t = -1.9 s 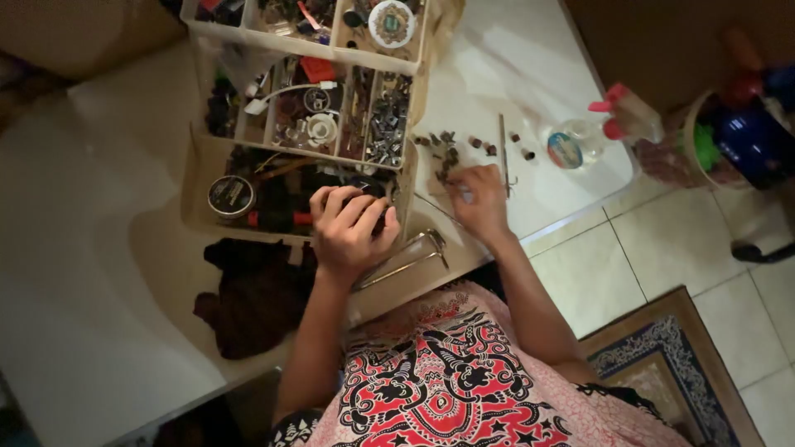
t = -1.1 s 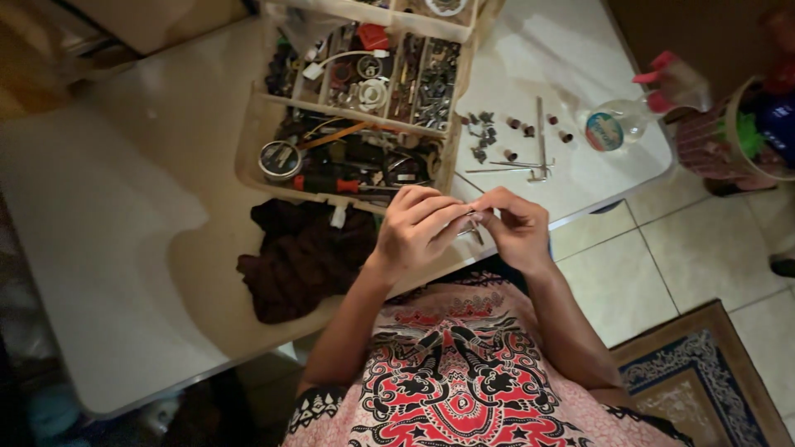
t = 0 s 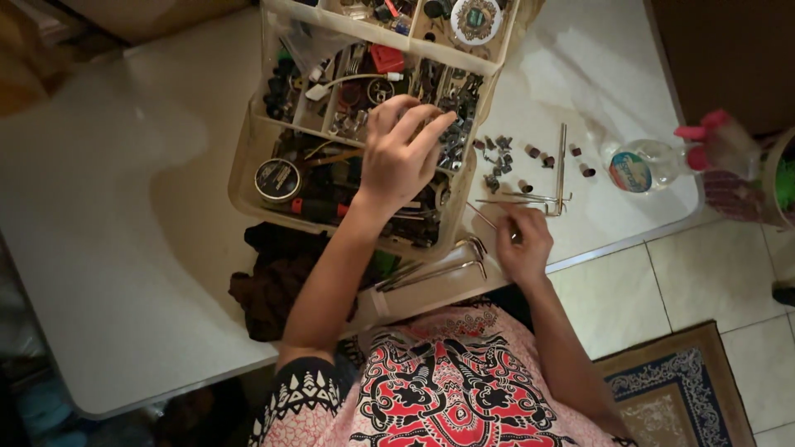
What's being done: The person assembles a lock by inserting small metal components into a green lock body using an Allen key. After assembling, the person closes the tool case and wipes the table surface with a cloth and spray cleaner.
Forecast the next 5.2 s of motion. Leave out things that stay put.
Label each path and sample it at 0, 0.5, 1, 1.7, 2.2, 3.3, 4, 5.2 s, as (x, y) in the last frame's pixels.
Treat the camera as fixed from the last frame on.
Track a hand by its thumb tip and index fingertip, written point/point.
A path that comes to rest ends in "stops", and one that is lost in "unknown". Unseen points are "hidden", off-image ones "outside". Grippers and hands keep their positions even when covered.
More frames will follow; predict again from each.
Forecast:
left hand: (434, 135)/(448, 116) (419, 139)/(454, 127) (447, 159)/(450, 132) (487, 214)/(495, 187) (486, 210)/(503, 184) (442, 151)/(457, 126) (428, 182)/(440, 166) (417, 172)/(429, 151)
right hand: (505, 219)/(503, 203) (506, 216)/(506, 203) (509, 221)/(508, 208) (529, 226)/(529, 220) (531, 227)/(530, 221) (532, 224)/(531, 219) (533, 224)/(531, 219) (507, 197)/(511, 192)

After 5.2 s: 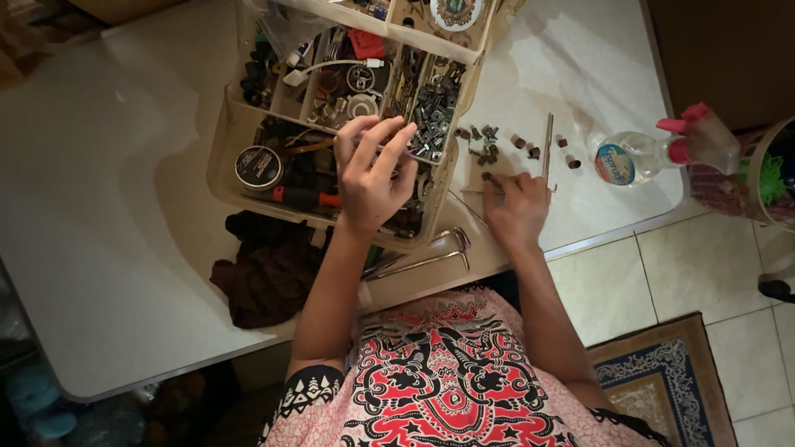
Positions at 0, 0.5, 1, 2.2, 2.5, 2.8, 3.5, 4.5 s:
small metal lock part: (487, 178) (491, 169) (473, 168) hidden hidden hidden hidden hidden
left hand: (399, 149)/(411, 127) (401, 150)/(411, 129) (438, 170)/(440, 159) (424, 148)/(415, 140) (423, 149)/(413, 143) (416, 147)/(414, 135) (412, 162)/(417, 140) (418, 165)/(426, 149)
right hand: (490, 183)/(495, 178) (499, 177)/(495, 169) (482, 175)/(479, 162) (490, 180)/(491, 169) (511, 194)/(513, 182) (515, 203)/(514, 194) (513, 207)/(510, 196) (488, 184)/(494, 175)

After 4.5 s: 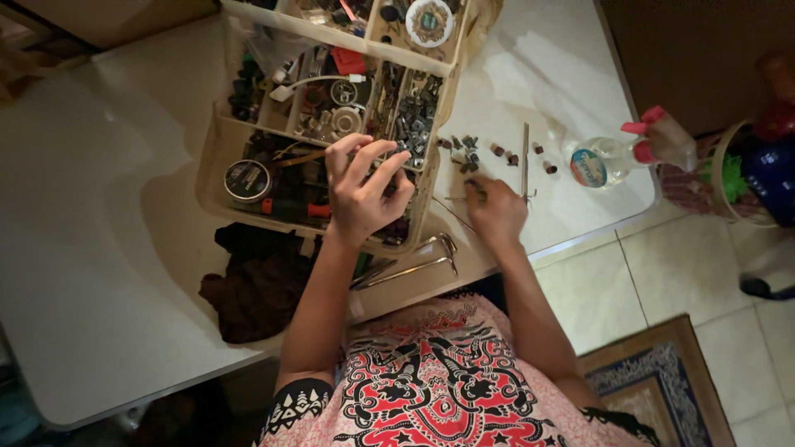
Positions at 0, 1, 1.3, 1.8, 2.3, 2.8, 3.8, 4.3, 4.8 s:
small dark metal lock part: (471, 181) (425, 146) (422, 150) (414, 143) (411, 149) (413, 152) (451, 132) (427, 129) hidden
left hand: (397, 170)/(404, 155) (409, 161)/(414, 140) (402, 164)/(411, 146) (397, 159)/(401, 137) (401, 157)/(394, 144) (405, 162)/(397, 147) (414, 155)/(400, 143) (405, 152)/(408, 135) (401, 150)/(404, 130)
right hand: (469, 187)/(475, 178) (430, 157)/(434, 150) (426, 157)/(428, 150) (423, 146)/(426, 134) (420, 153)/(423, 147) (424, 157)/(426, 152) (458, 138)/(463, 130) (434, 132)/(443, 107) (444, 132)/(447, 111)

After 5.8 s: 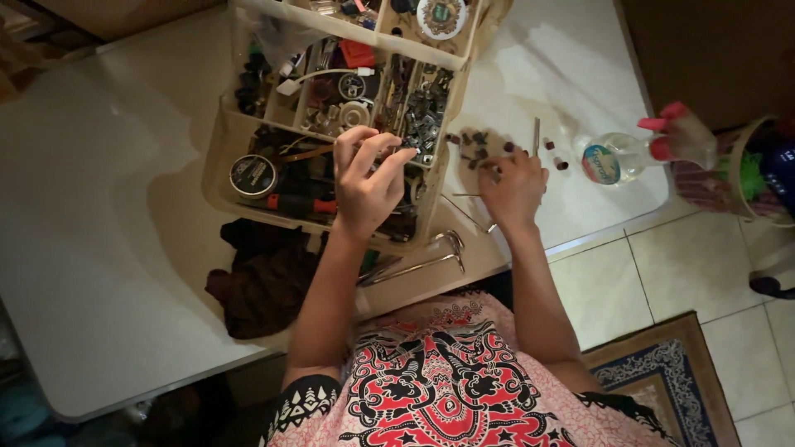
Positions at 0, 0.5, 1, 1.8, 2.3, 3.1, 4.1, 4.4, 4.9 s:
small metal lock part: (483, 164) (456, 144) (424, 144) hidden hidden hidden hidden hidden hidden
small metal lock part: hidden hidden hidden hidden (479, 163) (438, 157) hidden hidden hidden
left hand: (397, 155)/(410, 148) (400, 157)/(407, 138) (402, 161)/(407, 146) (395, 159)/(406, 141) (399, 162)/(409, 143) (427, 164)/(429, 145) (408, 162)/(406, 139) (403, 160)/(400, 136) (399, 160)/(401, 138)
right hand: (485, 170)/(487, 166) (462, 153)/(468, 146) (433, 151)/(431, 138) (487, 170)/(492, 159) (479, 174)/(474, 165) (444, 165)/(451, 150) (493, 163)/(499, 149) (505, 159)/(504, 145) (480, 161)/(480, 147)

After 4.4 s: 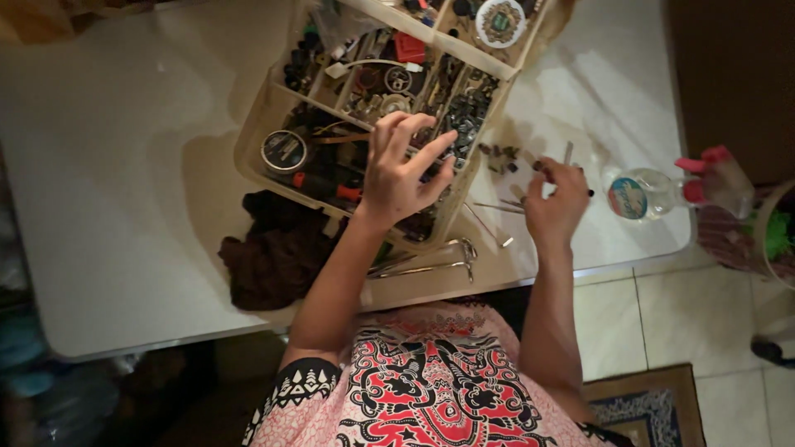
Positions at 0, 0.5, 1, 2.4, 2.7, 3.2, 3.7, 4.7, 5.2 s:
small metal lock part: hidden (515, 166) (473, 139) hidden hidden hidden hidden hidden hidden
small metal lock part: hidden hidden hidden hidden (503, 165) (486, 152) hidden hidden hidden
left hand: (448, 158)/(451, 134) (445, 157)/(453, 136) (443, 152)/(447, 131) (443, 156)/(450, 137) (442, 155)/(449, 137) (461, 168)/(458, 147) (448, 156)/(444, 149) (449, 162)/(451, 153) (450, 175)/(456, 158)
right hand: (540, 175)/(541, 161) (513, 173)/(517, 159) (472, 147)/(483, 141) (512, 175)/(506, 150) (511, 175)/(508, 163) (493, 165)/(493, 151) (471, 158)/(484, 120) (517, 180)/(521, 164) (508, 187)/(506, 173)

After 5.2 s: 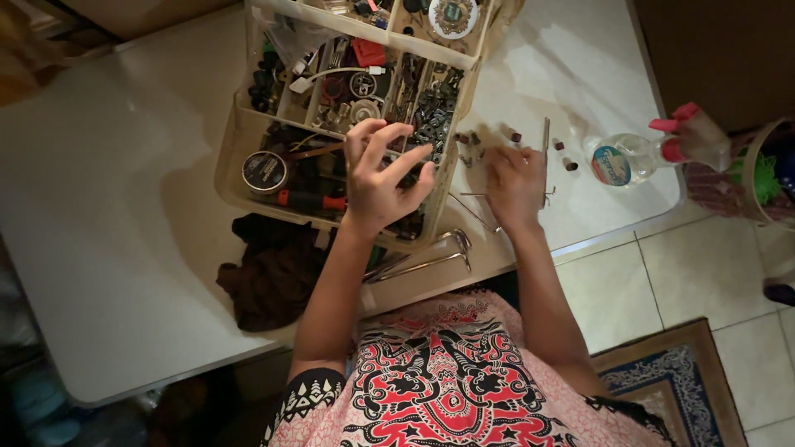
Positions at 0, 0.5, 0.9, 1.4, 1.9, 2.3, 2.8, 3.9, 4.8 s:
small metal lock part: hidden (481, 158) (459, 138) hidden hidden hidden hidden hidden hidden
small metal lock part: hidden hidden hidden hidden (480, 155) (478, 145) (430, 140) hidden hidden
small metal lock part: hidden hidden hidden hidden hidden hidden hidden (485, 146) (462, 141)
right hand: (493, 167)/(488, 154) (491, 164)/(483, 156) (467, 142)/(482, 125) (481, 140)/(480, 122) (480, 163)/(485, 150) (481, 151)/(484, 142) (439, 139)/(435, 130) (478, 148)/(485, 142) (469, 148)/(475, 137)

